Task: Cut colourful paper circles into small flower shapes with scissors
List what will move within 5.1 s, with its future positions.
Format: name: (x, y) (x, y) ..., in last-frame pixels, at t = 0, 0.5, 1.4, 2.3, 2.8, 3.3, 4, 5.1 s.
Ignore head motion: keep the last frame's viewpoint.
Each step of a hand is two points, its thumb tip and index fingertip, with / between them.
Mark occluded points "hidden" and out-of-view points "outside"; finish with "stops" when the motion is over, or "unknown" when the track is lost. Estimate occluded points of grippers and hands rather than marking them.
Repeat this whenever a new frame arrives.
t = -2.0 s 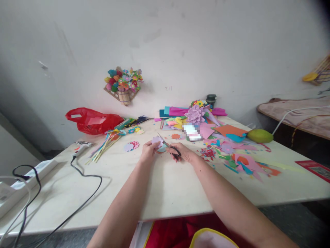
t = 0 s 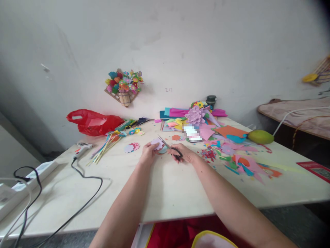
black-handled scissors: (171, 148) (171, 148) (172, 149) (172, 149) (172, 150) (172, 150) (172, 149) (174, 141)
lilac paper flower cutout: (157, 144) (158, 145) (158, 144) (159, 145) (159, 146) (159, 146) (159, 146) (166, 145)
left hand: (160, 143)/(160, 142) (161, 145)/(161, 144) (161, 145)/(161, 143) (162, 146)/(162, 145) (162, 147)/(162, 146) (162, 147)/(162, 147) (162, 147)/(162, 145) (165, 148)/(166, 141)
right hand: (167, 151)/(170, 155) (168, 149)/(170, 154) (169, 152)/(173, 156) (169, 153)/(173, 156) (170, 154)/(173, 157) (170, 154)/(173, 157) (170, 153)/(174, 156) (170, 145)/(171, 145)

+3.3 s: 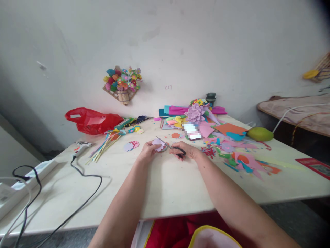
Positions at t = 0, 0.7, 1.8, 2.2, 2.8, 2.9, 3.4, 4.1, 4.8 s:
black-handled scissors: (172, 147) (172, 147) (174, 139) (175, 139) (172, 142) (172, 143) (170, 145) stops
lilac paper flower cutout: (158, 144) (158, 144) (165, 143) (167, 144) (160, 142) (159, 140) stops
left hand: (161, 145)/(161, 145) (161, 145)/(161, 143) (164, 146)/(165, 139) (165, 146)/(167, 138) (163, 143)/(162, 142) (162, 142)/(161, 141) stops
right hand: (169, 152)/(173, 155) (169, 151)/(173, 154) (169, 143)/(170, 143) (171, 146)/(171, 140) (166, 147)/(169, 144) (166, 147)/(170, 146) (167, 147)/(170, 151) stops

